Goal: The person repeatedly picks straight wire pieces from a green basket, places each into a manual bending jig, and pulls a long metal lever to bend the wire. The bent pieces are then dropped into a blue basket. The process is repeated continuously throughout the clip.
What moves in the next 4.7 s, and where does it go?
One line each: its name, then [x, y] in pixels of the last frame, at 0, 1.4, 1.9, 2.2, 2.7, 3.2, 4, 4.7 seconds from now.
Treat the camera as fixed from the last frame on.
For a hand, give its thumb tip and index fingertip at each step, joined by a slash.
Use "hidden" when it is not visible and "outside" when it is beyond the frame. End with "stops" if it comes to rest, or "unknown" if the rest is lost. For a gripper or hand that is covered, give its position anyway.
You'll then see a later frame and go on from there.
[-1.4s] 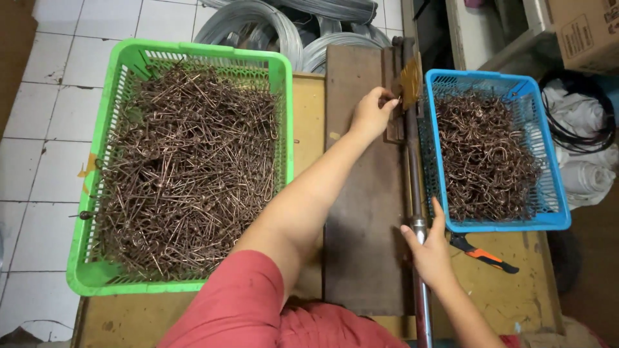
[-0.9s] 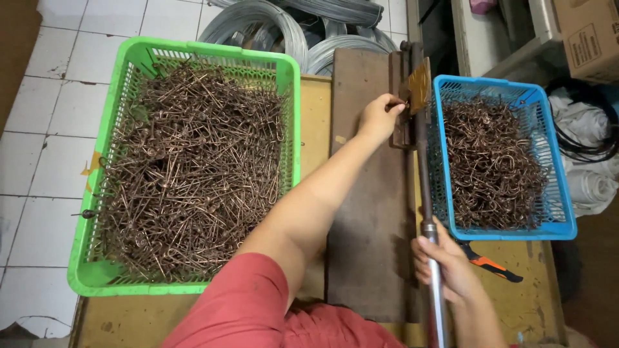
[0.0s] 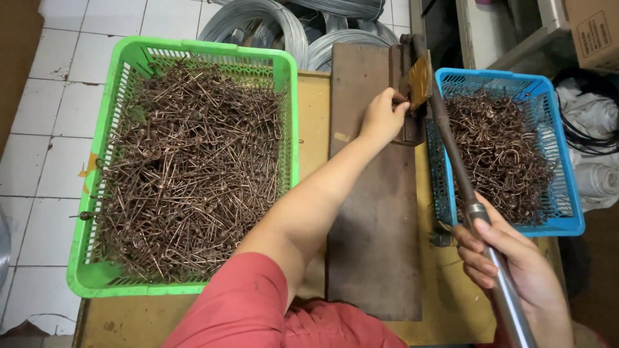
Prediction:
long metal bending lever: [476, 213] [484, 200] [426, 223] [413, 222] [413, 222] [406, 220] [409, 217] [410, 217]
small bunch of copper wire pieces: [406, 103] [401, 124] [399, 106] [369, 109] [522, 143] hidden hidden hidden
left hand: [406, 102]/[403, 101] [396, 133]/[395, 134] [398, 99]/[398, 101] [371, 91]/[374, 97] [511, 157]/[537, 128] [394, 138]/[378, 110] [265, 147]/[256, 138] [260, 153]/[252, 149]
right hand: [478, 228]/[464, 189] [489, 211]/[468, 175] [417, 229]/[420, 209] [401, 226]/[407, 209] [400, 225]/[412, 205] [393, 226]/[404, 207] stops

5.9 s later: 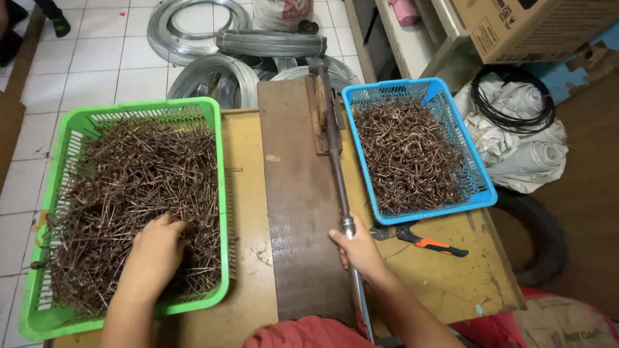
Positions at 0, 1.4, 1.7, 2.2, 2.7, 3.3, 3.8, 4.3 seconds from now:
small bunch of copper wire pieces: hidden hidden hidden hidden hidden [181, 171] [191, 160] [190, 166]
left hand: [184, 240]/[189, 227] [137, 191]/[141, 178] [197, 224]/[195, 212] [163, 235]/[165, 216] [175, 221]/[177, 207] [176, 172]/[176, 172] [188, 160]/[187, 153] [193, 178]/[196, 157]

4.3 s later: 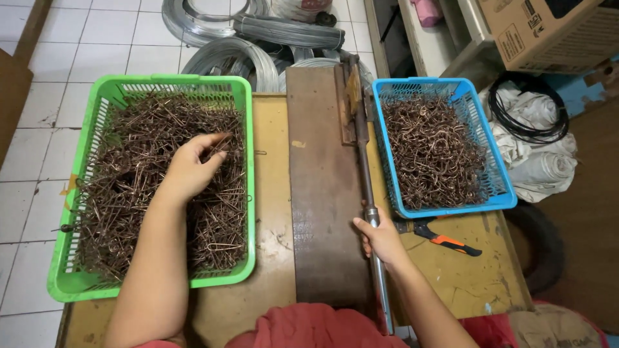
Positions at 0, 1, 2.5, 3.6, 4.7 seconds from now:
long metal bending lever: [371, 215] [388, 202] [403, 163] [402, 182] [380, 202]
small bunch of copper wire pieces: [221, 143] [279, 132] [341, 113] [346, 107] hidden
left hand: [224, 155]/[228, 135] [278, 136]/[275, 125] [333, 112]/[331, 111] [341, 109]/[333, 95] [374, 119]/[387, 99]
right hand: [355, 219]/[363, 207] [379, 214]/[397, 188] [397, 192]/[401, 141] [394, 206]/[401, 164] [365, 215]/[401, 182]

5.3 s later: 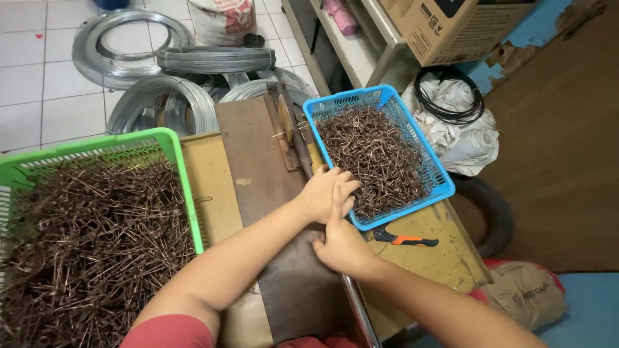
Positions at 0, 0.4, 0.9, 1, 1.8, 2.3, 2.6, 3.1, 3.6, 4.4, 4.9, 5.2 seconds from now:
long metal bending lever: [331, 227] [326, 228] [327, 225] [327, 225] [325, 231] [331, 232] [336, 158] [344, 196] [343, 187] [344, 194] [341, 231] [331, 241]
small bunch of copper wire pieces: [288, 130] [288, 130] [288, 130] [287, 131] [281, 137] [278, 139] [276, 139] [278, 147] [272, 132] [284, 154] [289, 160] [290, 161]
left hand: [351, 198]/[353, 190] [351, 200]/[360, 177] [350, 202]/[365, 166] [350, 202]/[364, 165] [277, 132]/[259, 120] [272, 135]/[274, 133] [272, 138]/[273, 136] [271, 147]/[272, 145] [264, 124]/[261, 123] [279, 154]/[281, 147] [279, 158]/[283, 151] [282, 158]/[287, 151]
right hand: [313, 239]/[332, 199] [315, 229]/[331, 200] [318, 230]/[334, 192] [318, 230]/[334, 192] [319, 234]/[339, 189] [320, 240]/[322, 243] [337, 156]/[346, 146] [342, 213]/[344, 182] [343, 200]/[340, 172] [342, 206]/[339, 177] [332, 245]/[336, 219] [320, 254]/[332, 226]

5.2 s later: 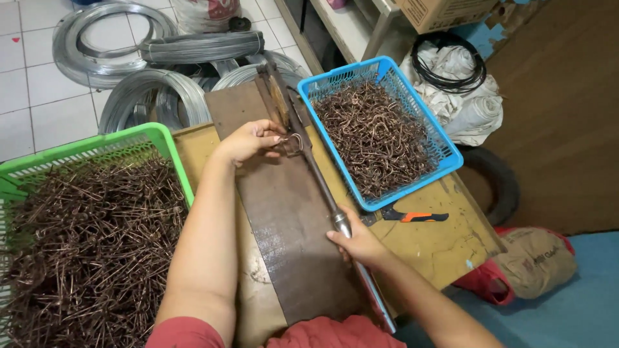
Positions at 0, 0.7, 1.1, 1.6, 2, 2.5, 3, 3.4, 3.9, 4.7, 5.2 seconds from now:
long metal bending lever: [340, 221] [331, 220] [334, 225] [334, 222] [334, 222] [333, 222] [333, 222] [341, 213] [346, 185] [344, 190] [346, 200]
small bunch of copper wire pieces: hidden hidden hidden hidden [163, 222] [168, 250] [193, 241] [244, 203] [269, 131] [278, 118] [283, 116]
left hand: [283, 141]/[287, 133] [346, 162]/[346, 136] [282, 218]/[287, 185] [164, 240]/[169, 234] [166, 227]/[164, 220] [181, 249]/[160, 254] [178, 238]/[201, 243] [247, 205]/[234, 187] [259, 133]/[261, 134] [272, 119]/[271, 112] [277, 116]/[273, 113]
right hand: [330, 235]/[339, 207] [328, 237]/[328, 199] [328, 239]/[330, 198] [329, 235]/[328, 195] [329, 235]/[330, 195] [329, 236]/[329, 195] [327, 235]/[329, 195] [336, 232]/[335, 191] [340, 209]/[349, 154] [339, 215]/[344, 160] [338, 211]/[347, 174]

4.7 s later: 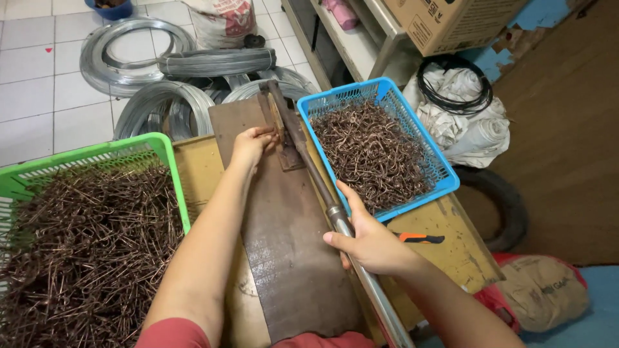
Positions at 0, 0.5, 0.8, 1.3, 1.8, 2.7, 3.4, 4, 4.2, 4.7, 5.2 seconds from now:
long metal bending lever: [336, 213] [338, 222] [337, 225] [331, 224] [330, 225] [328, 230] [336, 168] [335, 233] [332, 235] stops
small bunch of copper wire pieces: [277, 135] [282, 133] [290, 133] [290, 133] [290, 133] [279, 139] [284, 144] [273, 152] [296, 154] hidden hidden
left hand: [273, 135]/[273, 128] [279, 133]/[275, 129] [273, 129]/[251, 118] [354, 188]/[362, 168] [353, 184]/[360, 158] [272, 140]/[262, 127] [278, 142]/[279, 141] [262, 130]/[264, 139] [290, 147]/[288, 135] [335, 135]/[319, 117] [175, 236]/[179, 206]
right hand: [328, 239]/[338, 181] [329, 234]/[342, 195] [322, 240]/[340, 199] [318, 237]/[330, 189] [324, 235]/[333, 187] [321, 238]/[326, 193] [324, 168]/[345, 137] [321, 241]/[335, 198] [314, 246]/[330, 205] [317, 245]/[328, 210] [318, 240]/[328, 208]

